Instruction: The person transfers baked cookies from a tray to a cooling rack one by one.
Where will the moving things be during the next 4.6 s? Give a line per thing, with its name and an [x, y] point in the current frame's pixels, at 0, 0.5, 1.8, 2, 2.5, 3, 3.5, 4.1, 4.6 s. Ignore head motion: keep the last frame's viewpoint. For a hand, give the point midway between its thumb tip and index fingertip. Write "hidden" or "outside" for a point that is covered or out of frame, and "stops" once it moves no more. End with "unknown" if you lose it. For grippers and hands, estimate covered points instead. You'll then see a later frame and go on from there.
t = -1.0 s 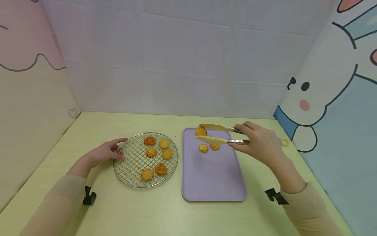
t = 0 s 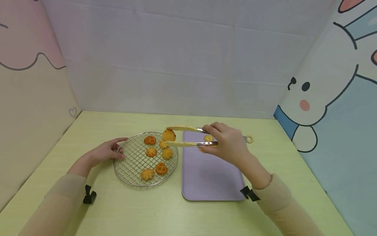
metal tongs with yellow tips: [200, 137] [183, 146] [161, 156] [161, 156] [163, 154] [172, 148] [184, 144] [199, 143] [215, 142]
flat round golden cookie: [169, 136] [153, 149] [139, 162] stops
right hand: [201, 139] [184, 147] [161, 156] [161, 156] [163, 154] [172, 149] [185, 145] [201, 144] [216, 144]

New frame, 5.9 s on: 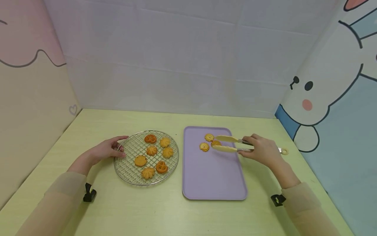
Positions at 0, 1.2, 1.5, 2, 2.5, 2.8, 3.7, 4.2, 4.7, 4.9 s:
metal tongs with yellow tips: [240, 146] [240, 148] [240, 148] [240, 147] [239, 146] [236, 144] [218, 137] [200, 138] [181, 141] [174, 143]
ridged swirl cookie: [216, 144] [216, 144] [216, 144] [216, 144] [213, 142] [210, 140] [189, 132] [171, 133] [151, 137] [146, 139]
right hand: [240, 148] [240, 149] [239, 149] [240, 148] [239, 148] [236, 146] [219, 140] [200, 140] [182, 143] [175, 144]

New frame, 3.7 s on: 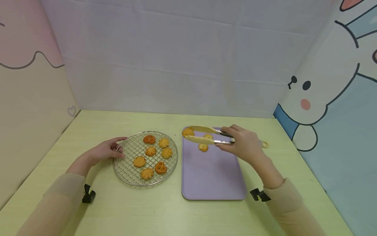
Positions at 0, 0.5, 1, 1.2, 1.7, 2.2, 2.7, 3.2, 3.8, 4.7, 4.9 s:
metal tongs with yellow tips: [217, 137] [199, 138] [180, 141] [173, 143] [165, 142] [159, 143] [158, 146] [158, 144] [173, 137] [214, 133] [221, 132]
ridged swirl cookie: [188, 132] [170, 133] [150, 137] [145, 140] [139, 141] [135, 143] [136, 147] stops
right hand: [218, 140] [199, 140] [181, 143] [174, 144] [165, 143] [160, 143] [158, 146] [159, 144] [173, 139] [214, 135] [221, 136]

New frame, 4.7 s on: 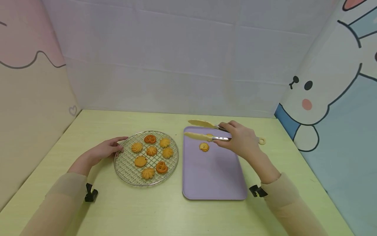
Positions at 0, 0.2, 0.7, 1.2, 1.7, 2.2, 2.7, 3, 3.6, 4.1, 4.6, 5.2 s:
metal tongs with yellow tips: [215, 133] [222, 132] [232, 137] [231, 145] [229, 149] [229, 150] [228, 150] [228, 151] [228, 150] [228, 147] [225, 144] [216, 144]
round smiley-face cookie: [204, 147] [204, 147] [204, 147] [204, 147] [204, 147] [204, 147] [204, 148] [203, 149] [203, 149] [202, 145] [198, 141] [186, 140]
right hand: [216, 136] [222, 136] [233, 140] [231, 147] [229, 151] [229, 151] [227, 151] [227, 152] [228, 152] [228, 148] [225, 146] [215, 146]

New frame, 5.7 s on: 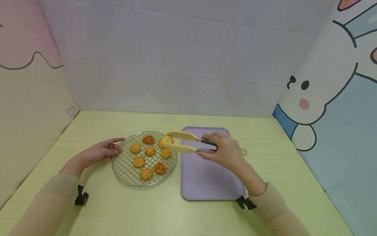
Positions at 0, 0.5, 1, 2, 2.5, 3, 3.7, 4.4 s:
metal tongs with yellow tips: [199, 145] [179, 151] [164, 160] [156, 167] [156, 167] [161, 162] [179, 151] [201, 145]
round smiley-face cookie: [166, 142] [146, 150] [131, 162] [128, 172] stops
right hand: [199, 148] [179, 153] [164, 161] [155, 168] [155, 168] [160, 163] [179, 153] [201, 147]

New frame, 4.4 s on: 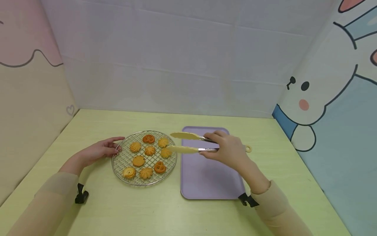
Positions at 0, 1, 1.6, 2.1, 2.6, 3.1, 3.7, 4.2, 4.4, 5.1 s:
metal tongs with yellow tips: [201, 144] [230, 140] [230, 141] [229, 141] [228, 141] [228, 141] [225, 137] [220, 134] [216, 134] [196, 134]
round smiley-face cookie: [208, 137] [208, 137] [208, 137] [208, 137] [207, 137] [207, 137] [202, 133] [195, 130] [190, 130] [167, 130]
right hand: [202, 146] [230, 142] [229, 143] [228, 142] [227, 142] [227, 142] [224, 139] [219, 137] [216, 136] [197, 137]

